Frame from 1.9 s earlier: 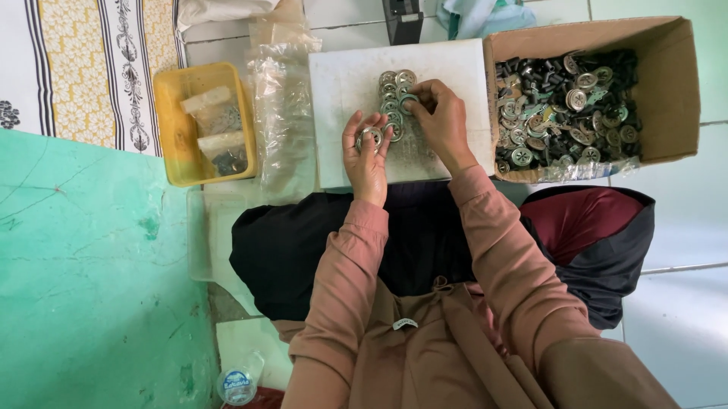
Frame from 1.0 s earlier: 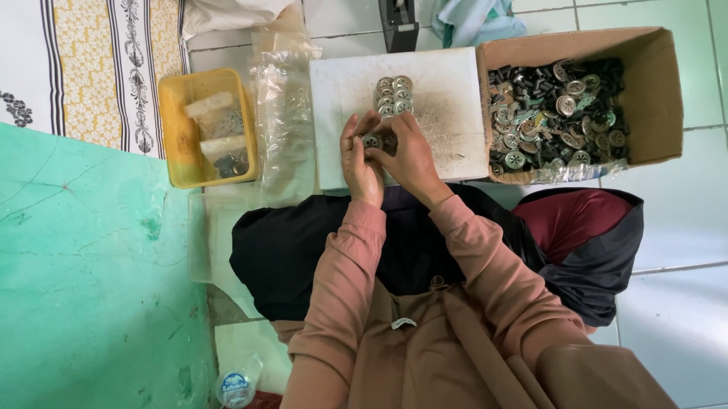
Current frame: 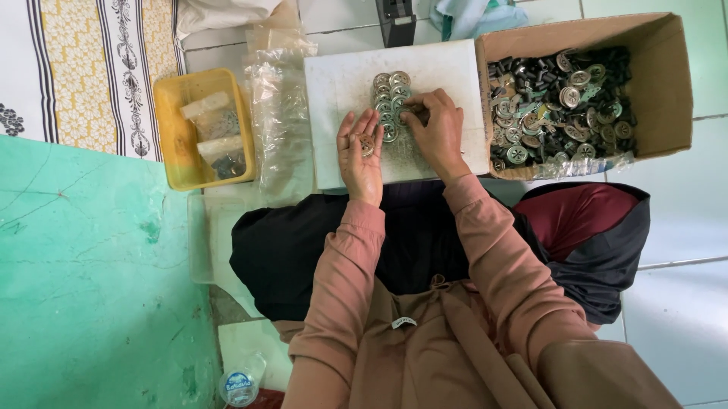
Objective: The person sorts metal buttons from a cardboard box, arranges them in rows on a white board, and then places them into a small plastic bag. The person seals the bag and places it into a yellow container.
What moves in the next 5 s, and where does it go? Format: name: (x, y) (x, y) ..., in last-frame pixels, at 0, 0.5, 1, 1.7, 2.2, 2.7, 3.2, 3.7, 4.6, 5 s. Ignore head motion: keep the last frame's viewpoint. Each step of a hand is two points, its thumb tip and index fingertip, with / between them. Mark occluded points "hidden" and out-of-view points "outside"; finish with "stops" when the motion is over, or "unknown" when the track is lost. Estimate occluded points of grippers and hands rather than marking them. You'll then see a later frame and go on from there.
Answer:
rusty metal button: (365, 144) (363, 142) (375, 141) (414, 121) (408, 121) hidden hidden hidden hidden hidden
round metal button: hidden hidden hidden (370, 146) (368, 144) (370, 147) (411, 134) (407, 134) hidden hidden
round metal button: hidden hidden hidden hidden hidden hidden (366, 146) (366, 146) (393, 139) (387, 143)
right hand: (402, 115)/(407, 105) (360, 153)/(367, 129) (364, 154)/(370, 133) (405, 126)/(411, 114) (401, 129)/(405, 117) (364, 159)/(373, 135) (407, 134)/(416, 124) (403, 137)/(408, 124) (395, 135)/(398, 127) (384, 138)/(390, 135)

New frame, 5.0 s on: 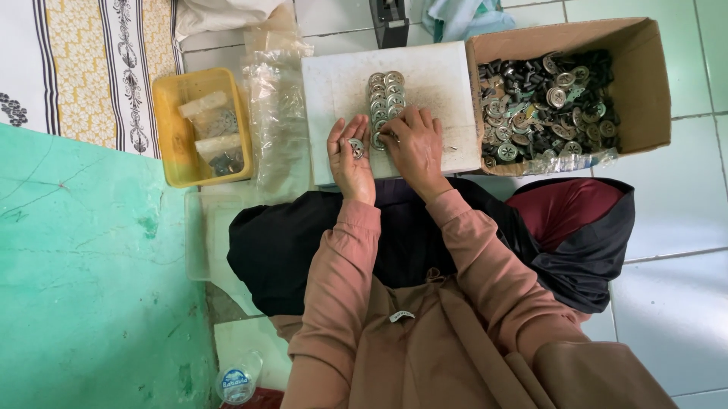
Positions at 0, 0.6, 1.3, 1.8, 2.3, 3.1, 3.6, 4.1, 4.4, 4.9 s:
round metal button: (355, 148) (362, 144) (401, 141) stops
left hand: (342, 141)/(342, 121) (348, 138)/(347, 117) (351, 136)/(354, 118) (371, 144)/(374, 126) (371, 145)/(375, 127) (516, 146)/(521, 130) (494, 124)/(505, 106) (509, 102)/(509, 96) (537, 75)/(532, 75) (534, 62)/(527, 71)
right hand: (380, 134)/(386, 131) (355, 150)/(359, 138) (401, 137)/(405, 131) (402, 150)/(411, 128) (398, 153)/(409, 126) (550, 101)/(552, 85) (506, 134)/(515, 109) (517, 117)/(519, 108) (533, 91)/(540, 83) (559, 66)/(559, 67)

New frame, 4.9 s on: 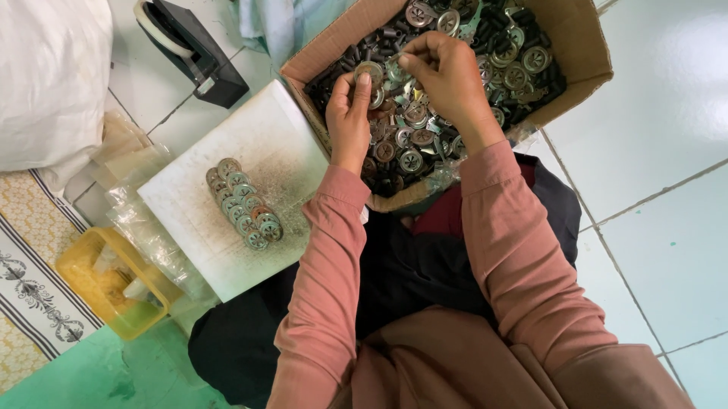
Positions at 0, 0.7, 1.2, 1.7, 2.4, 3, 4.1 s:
round metal button: hidden hidden hidden (384, 73) (399, 71) (317, 210) (252, 271)
small stack of metal buttons: (369, 77) (376, 89) (374, 73) (372, 94) (384, 150) (264, 289) (230, 275)
left hand: (364, 77)/(373, 77) (367, 78)/(376, 71) (373, 78)/(370, 67) (367, 76)/(379, 86) (373, 150)/(386, 144) (270, 285)/(266, 272) (233, 277)/(206, 258)
right hand: (402, 59)/(404, 59) (394, 60)/(398, 58) (392, 70)/(390, 56) (393, 59)/(391, 66) (393, 69)/(392, 52) (321, 203)/(319, 187) (259, 266)/(250, 258)

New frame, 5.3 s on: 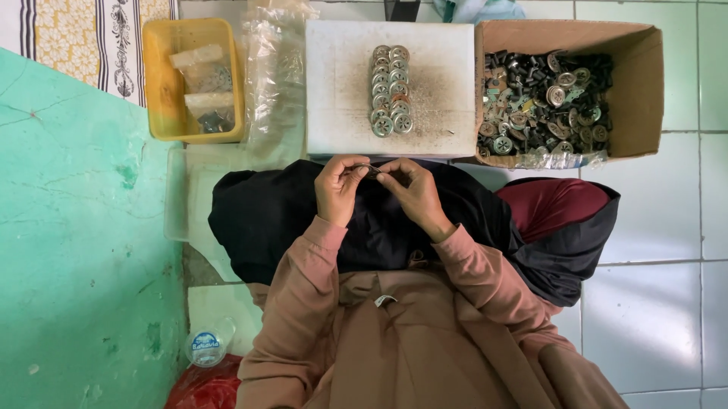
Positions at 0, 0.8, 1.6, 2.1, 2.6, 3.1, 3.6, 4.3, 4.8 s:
small stack of metal buttons: (371, 169) (387, 133) (385, 127) (385, 127) (380, 132) stops
small clear plastic bag: hidden hidden hidden hidden hidden hidden (262, 73) (260, 79) (276, 110)
left hand: (366, 161)/(367, 156) (392, 129)/(387, 121) (392, 114)/(376, 86) (386, 110)/(384, 95) (388, 115)/(371, 91) (306, 121)/(303, 102) (265, 108)/(273, 96) (265, 99)/(275, 87) (253, 110)/(273, 101)
right hand: (379, 174)/(380, 170) (410, 128)/(412, 122) (404, 111)/(411, 92) (397, 112)/(406, 95) (399, 109)/(406, 97) (406, 98)/(410, 82) (284, 64)/(273, 41) (259, 56)/(262, 49) (297, 125)/(296, 123)

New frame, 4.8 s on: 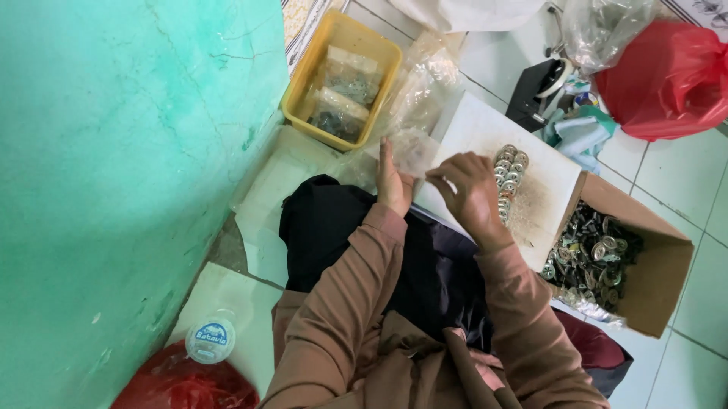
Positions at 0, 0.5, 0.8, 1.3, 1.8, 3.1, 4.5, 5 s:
small clear plastic bag: (412, 153) (448, 262) (487, 314) (579, 349) (594, 355) (556, 304) (564, 291) (570, 296)
left hand: (387, 140)/(397, 137) (443, 218)/(447, 216) (498, 290)/(490, 281) (583, 364)/(601, 368) (604, 374)/(592, 361) (535, 286)/(546, 298) (545, 279)/(547, 286) (554, 287)/(554, 291)
right hand: (429, 179)/(432, 177) (443, 320)/(452, 311) (526, 337)/(553, 314) (555, 343)/(567, 339) (584, 356)/(589, 355) (498, 227)/(518, 218) (486, 227)/(501, 212) (481, 221)/(489, 210)

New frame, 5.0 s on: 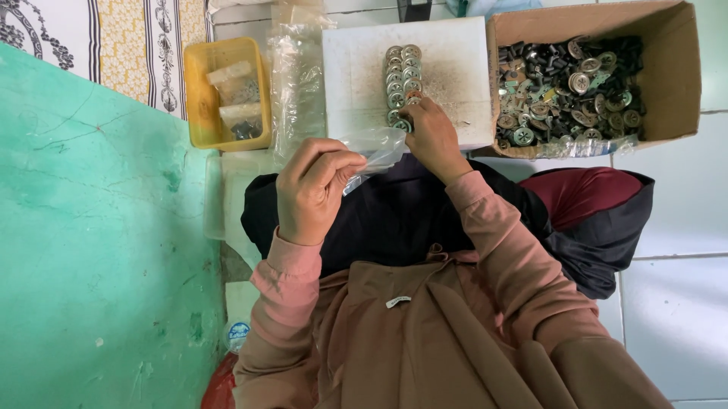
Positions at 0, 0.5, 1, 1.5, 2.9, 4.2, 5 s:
small stack of metal buttons: (403, 126) (398, 98) hidden hidden hidden hidden hidden
small clear plastic bag: (373, 153) (369, 154) (368, 153) (366, 150) (365, 149) (366, 117) (374, 109)
left hand: (359, 154)/(363, 157) (358, 154)/(357, 157) (357, 152)/(355, 156) (348, 149)/(353, 154) (347, 149)/(350, 154) (358, 109)/(354, 113) (367, 98)/(365, 102)
right hand: (404, 130)/(403, 116) (403, 100)/(410, 87) (387, 105)/(378, 94) (411, 124)/(420, 101) (397, 125)/(409, 99) (411, 95)/(414, 63) (415, 48)/(426, 30)

